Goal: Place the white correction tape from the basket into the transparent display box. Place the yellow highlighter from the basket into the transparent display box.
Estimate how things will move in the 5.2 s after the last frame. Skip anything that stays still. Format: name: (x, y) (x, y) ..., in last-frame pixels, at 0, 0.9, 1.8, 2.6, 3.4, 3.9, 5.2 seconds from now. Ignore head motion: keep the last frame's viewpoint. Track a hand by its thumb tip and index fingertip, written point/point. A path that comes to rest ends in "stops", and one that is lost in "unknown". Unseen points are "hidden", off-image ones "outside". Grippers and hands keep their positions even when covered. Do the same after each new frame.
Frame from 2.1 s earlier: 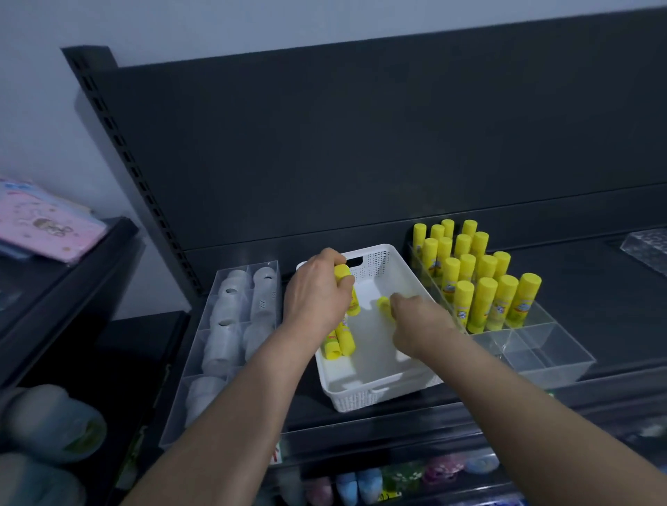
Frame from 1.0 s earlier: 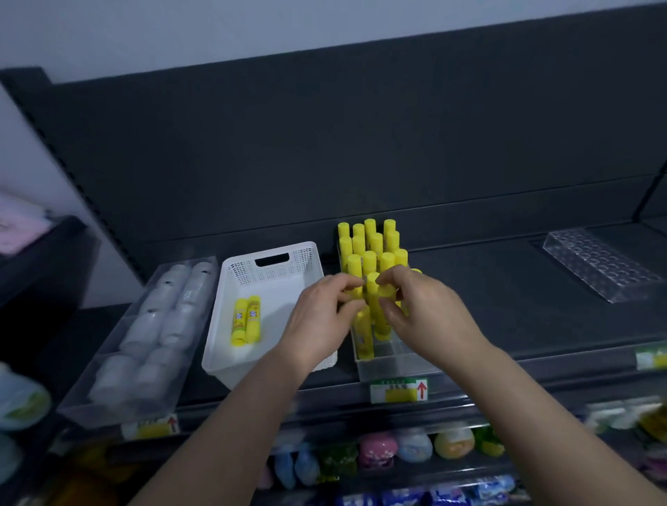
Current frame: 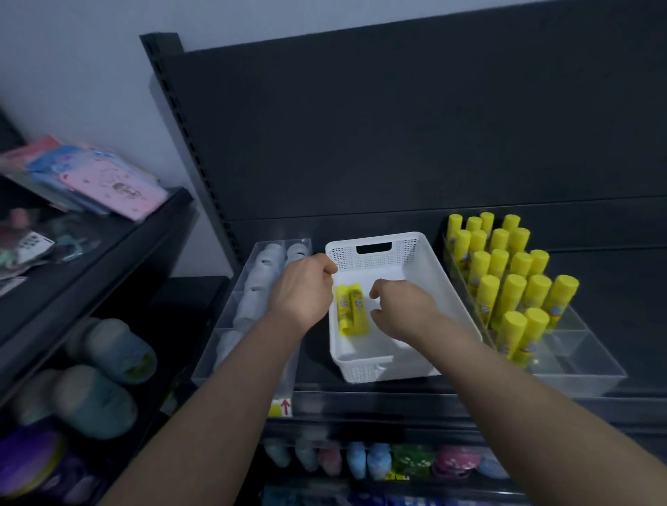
yellow highlighter stick: (510, 335) hidden hidden (529, 346) (508, 337) stops
yellow highlighter stick: (359, 309) (419, 278) (646, 316) (598, 340) (581, 335) stops
yellow highlighter stick: (344, 310) (358, 331) (593, 329) (558, 339) stops
small white perforated basket: (391, 306) (391, 306) (391, 306) (391, 306) (391, 306) (389, 310) outside
left hand: (323, 273)/(333, 268) (373, 295)/(375, 288) (606, 305)/(602, 279) (527, 323)/(527, 321) (475, 321)/(471, 317) (324, 338)/(323, 331) outside
right hand: (377, 304)/(374, 292) (422, 255)/(427, 237) (651, 291)/(637, 267) (595, 348)/(610, 296) (604, 329)/(608, 284) (428, 338)/(446, 293) unknown

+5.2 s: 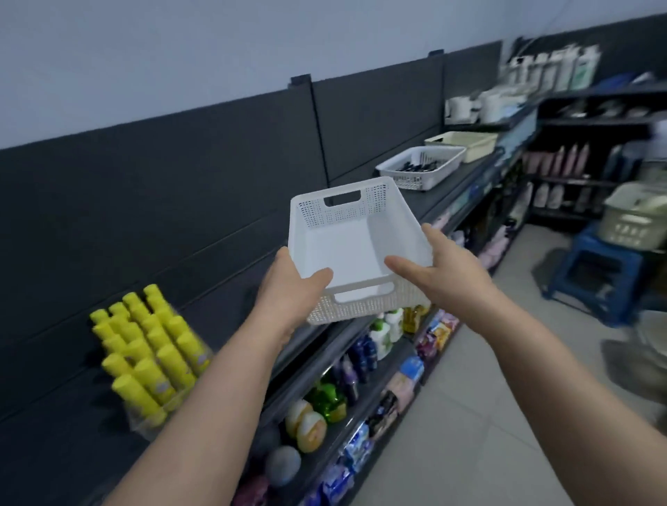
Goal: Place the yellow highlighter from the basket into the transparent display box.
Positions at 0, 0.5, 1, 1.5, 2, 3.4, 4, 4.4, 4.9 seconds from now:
small white perforated basket: (354, 250) (508, 219) (515, 166) (532, 135) (491, 118) (460, 135) stops
white slotted basket of black pens: (421, 167) (421, 167) (421, 167) (421, 167) (421, 167) (421, 167) (424, 162) (418, 157) (402, 186)
left hand: (325, 270)/(320, 255) (488, 225)/(474, 219) (506, 166)/(490, 165) (524, 134)/(511, 132) (486, 114)/(483, 111) (446, 145)/(433, 146) (415, 170)/(398, 167) (410, 168)/(393, 163) (396, 200)/(379, 204)
right hand: (387, 251)/(407, 229) (547, 215)/(556, 209) (542, 158)/(557, 154) (553, 128)/(560, 129) (513, 104)/(512, 106) (461, 136)/(449, 132) (441, 155)/(438, 148) (427, 153)/(422, 151) (400, 180)/(393, 182)

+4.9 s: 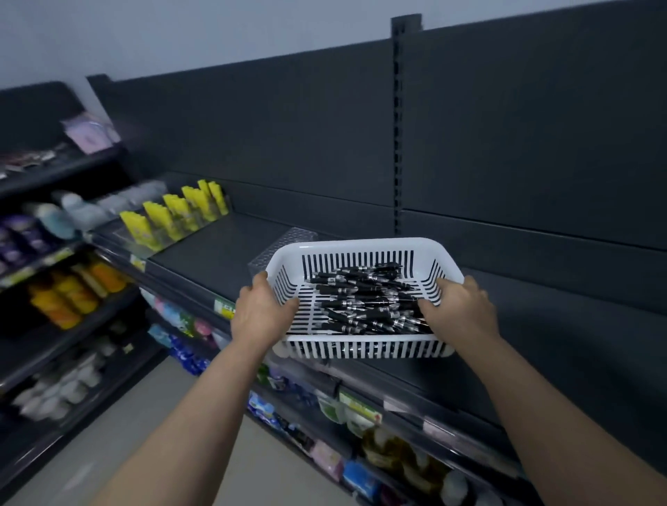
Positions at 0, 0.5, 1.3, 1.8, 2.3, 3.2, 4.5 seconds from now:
white slotted basket of black pens: (363, 297) (339, 285) (314, 281) (301, 265) (289, 273) (313, 278) (324, 275)
clear pen holder with holes: (279, 248) (279, 248) (279, 248) (279, 258) (260, 250) (247, 238) (247, 238)
left hand: (296, 294)/(262, 270) (276, 292)/(251, 283) (223, 263)/(228, 256) (256, 239)/(268, 230) (242, 246)/(258, 233) (300, 250)/(315, 237) (276, 245)/(291, 236)
right hand: (424, 297)/(435, 291) (351, 298)/(362, 281) (273, 251)/(273, 246) (274, 220)/(277, 223) (265, 238)/(276, 243) (300, 294)/(326, 301) (289, 265)/(298, 260)

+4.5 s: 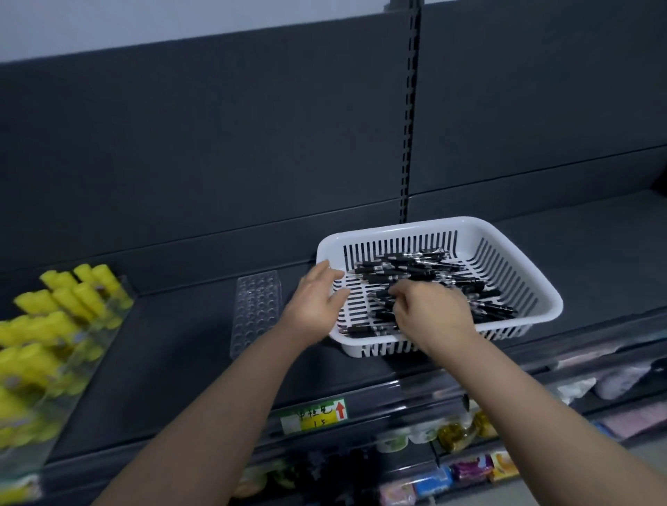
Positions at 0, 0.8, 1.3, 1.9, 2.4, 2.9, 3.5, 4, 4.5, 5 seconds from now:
white slotted basket of black pens: (432, 285) (419, 289) stops
clear pen holder with holes: (256, 313) (261, 326) stops
black gel pen: hidden hidden hidden (472, 287) (426, 247) (320, 227) (221, 254) (232, 264) stops
black gel pen: hidden hidden hidden hidden hidden (379, 229) (258, 238) (240, 242) (231, 238) (232, 261)
left hand: (343, 287)/(341, 269) (270, 313)/(269, 291) (387, 271)/(396, 263) (473, 284)/(464, 276) (438, 236)/(431, 235) (309, 198)/(306, 189) (209, 232)/(205, 227) (229, 250)/(226, 243) (232, 252)/(227, 245) (215, 263)/(212, 248)
right hand: (402, 295)/(390, 288) (314, 289)/(319, 274) (477, 267)/(462, 259) (512, 268)/(494, 251) (501, 280)/(484, 279) (402, 228)/(397, 220) (267, 230)/(263, 215) (249, 234)/(244, 221) (239, 233)/(232, 222) (237, 253)/(232, 243)

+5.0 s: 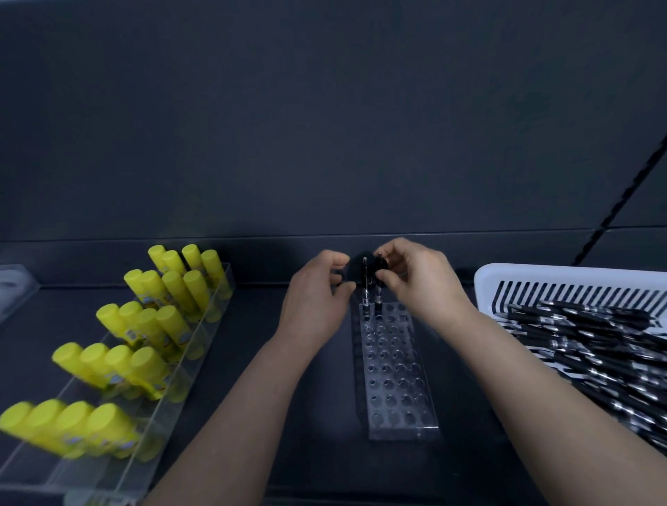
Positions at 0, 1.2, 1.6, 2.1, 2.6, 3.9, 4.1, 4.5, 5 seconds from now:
black gel pen: hidden hidden hidden (654, 324) (474, 269) (388, 284) stops
black gel pen: hidden hidden hidden hidden (592, 300) (402, 284) stops
left hand: (350, 280)/(348, 260) outside outside outside (483, 227)/(485, 207) (389, 263)/(381, 234) (398, 253)/(395, 225) (539, 294)/(547, 287) outside
right hand: (379, 273)/(375, 259) outside outside outside (644, 273)/(638, 258) (407, 268)/(398, 243) (425, 274)/(419, 238) (618, 322)/(592, 306) outside

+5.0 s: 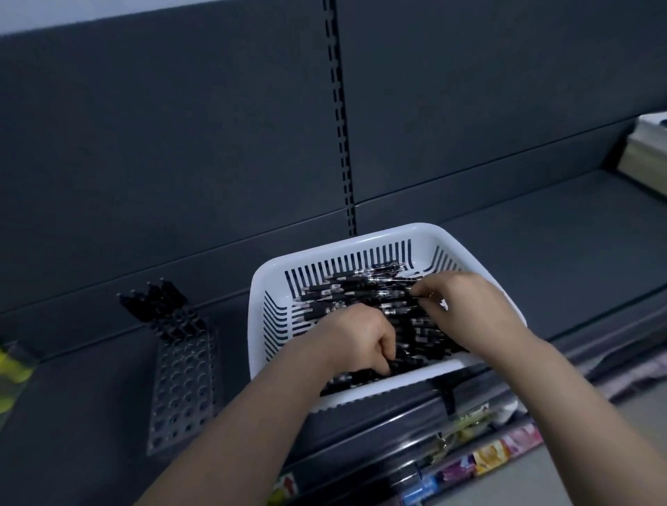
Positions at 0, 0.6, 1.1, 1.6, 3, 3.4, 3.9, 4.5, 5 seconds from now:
black gel pen: hidden (316, 295) (149, 303) (146, 319) (144, 324) (144, 326) (144, 326) (144, 326) hidden
black gel pen: hidden (396, 339) (239, 295) (171, 303) (178, 312) (163, 322) (163, 322) (163, 322) hidden
black gel pen: hidden hidden hidden hidden hidden hidden hidden (367, 274) (199, 273)
left hand: (391, 364)/(393, 353) (318, 258)/(325, 246) (101, 277)/(100, 257) (107, 300)/(110, 284) (92, 306)/(102, 287) (270, 287)/(280, 276) (383, 352)/(393, 342) (367, 269)/(379, 237) (186, 244)/(172, 222)
right hand: (422, 299)/(409, 290) (397, 340)/(399, 335) (213, 274)/(202, 263) (142, 286)/(130, 277) (153, 311)/(150, 295) (352, 286)/(344, 278) (444, 298)/(433, 293) (450, 328)/(439, 322) (283, 267)/(286, 260)

